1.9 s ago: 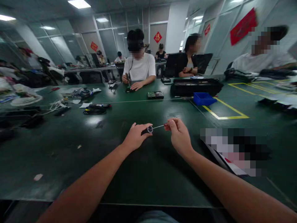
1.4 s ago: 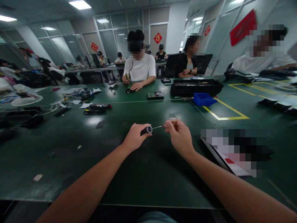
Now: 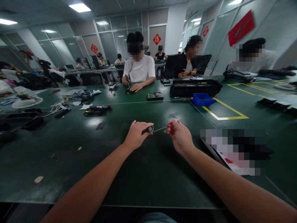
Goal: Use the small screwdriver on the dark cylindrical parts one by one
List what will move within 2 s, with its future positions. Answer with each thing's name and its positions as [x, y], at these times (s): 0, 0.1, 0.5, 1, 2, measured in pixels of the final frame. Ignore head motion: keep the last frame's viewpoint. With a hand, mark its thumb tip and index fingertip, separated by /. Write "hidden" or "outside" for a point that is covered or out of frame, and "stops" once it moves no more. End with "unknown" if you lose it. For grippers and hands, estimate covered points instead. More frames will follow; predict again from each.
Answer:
dark cylindrical part with silver rim: [148, 129] [147, 131] [148, 132] [149, 133] [142, 127]
left hand: [151, 132]/[153, 125] [151, 134]/[153, 127] [151, 136]/[153, 129] [152, 137]/[154, 130] [147, 128]/[150, 130]
right hand: [172, 119]/[169, 123] [174, 119]/[171, 123] [169, 121]/[166, 124] [164, 124]/[163, 126] [168, 123]/[166, 124]

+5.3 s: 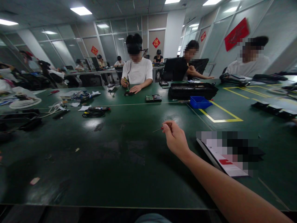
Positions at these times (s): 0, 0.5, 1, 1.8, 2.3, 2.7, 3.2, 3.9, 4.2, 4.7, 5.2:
dark cylindrical part with silver rim: hidden hidden [27, 133] [138, 126] [146, 134] [144, 131] [145, 131] [145, 132] [145, 132] [147, 132] [150, 134]
right hand: [164, 125]/[162, 127] [164, 125]/[162, 127] [164, 125]/[162, 127] [162, 125]/[161, 128] [161, 127]/[160, 130] [166, 125]/[164, 124] [159, 127]/[162, 132] [160, 128]/[158, 131] [163, 126]/[162, 125] [171, 120]/[168, 124] [164, 125]/[163, 127]

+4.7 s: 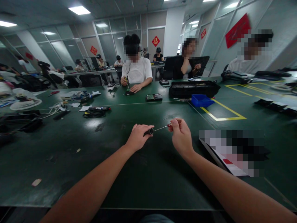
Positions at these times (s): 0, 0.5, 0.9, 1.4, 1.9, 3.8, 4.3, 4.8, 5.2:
dark cylindrical part with silver rim: [149, 131] [151, 134] [150, 131] [133, 123] [152, 133] hidden hidden hidden hidden
left hand: [152, 135]/[155, 127] [153, 137]/[157, 129] [153, 134]/[155, 127] [137, 114]/[135, 118] [158, 136]/[158, 132] unknown
right hand: [173, 119]/[170, 123] [166, 124]/[165, 126] [168, 123]/[166, 125] [170, 122]/[168, 124] [171, 121]/[169, 122] [168, 123]/[166, 125] stops

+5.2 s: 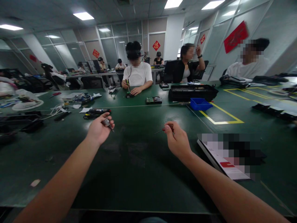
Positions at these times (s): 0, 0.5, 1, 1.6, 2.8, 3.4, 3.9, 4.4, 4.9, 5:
dark cylindrical part with silver rim: [106, 123] [150, 134] [148, 131] [148, 131] [150, 132] [151, 134] [151, 135] [150, 132] stops
left hand: [108, 119]/[108, 114] [153, 138]/[155, 128] [151, 135]/[152, 126] [151, 135]/[153, 127] [153, 135]/[156, 127] [153, 137]/[156, 128] [152, 137]/[157, 129] [153, 135]/[154, 127] stops
right hand: [166, 126]/[164, 128] [163, 127]/[163, 129] [169, 125]/[166, 124] [167, 126]/[165, 124] [174, 121]/[169, 124] [171, 124]/[168, 126] [168, 125]/[166, 127] [167, 124]/[167, 129] [168, 125]/[166, 125] [169, 124]/[167, 124]

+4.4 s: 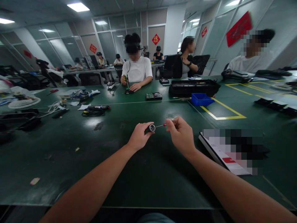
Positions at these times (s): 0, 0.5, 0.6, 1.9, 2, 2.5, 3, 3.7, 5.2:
small red-handled screwdriver: [164, 125] [165, 125] [165, 124] [164, 126] [165, 125] [167, 122] [167, 124] [167, 124] [168, 119]
dark cylindrical part with silver rim: [150, 128] [150, 129] [150, 128] [151, 129] [151, 129] [150, 128] [151, 132] [149, 127] [141, 130]
left hand: [154, 132]/[154, 123] [154, 132]/[155, 124] [153, 132]/[155, 124] [154, 133]/[156, 124] [154, 133]/[156, 124] [154, 131]/[155, 123] [154, 135]/[157, 128] [153, 131]/[154, 123] [147, 124]/[148, 126]
right hand: [168, 120]/[168, 125] [170, 120]/[167, 121] [171, 119]/[168, 119] [166, 121]/[167, 125] [168, 122]/[166, 123] [173, 117]/[169, 120] [171, 119]/[168, 122] [169, 120]/[167, 122] [170, 119]/[168, 117]

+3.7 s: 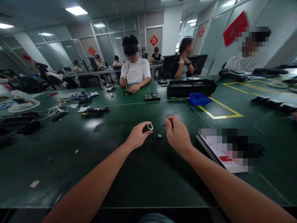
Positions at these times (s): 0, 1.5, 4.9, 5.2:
dark cylindrical part with silver rim: [148, 128] [140, 131] hidden hidden
left hand: [152, 131]/[152, 124] [145, 125]/[146, 127] unknown

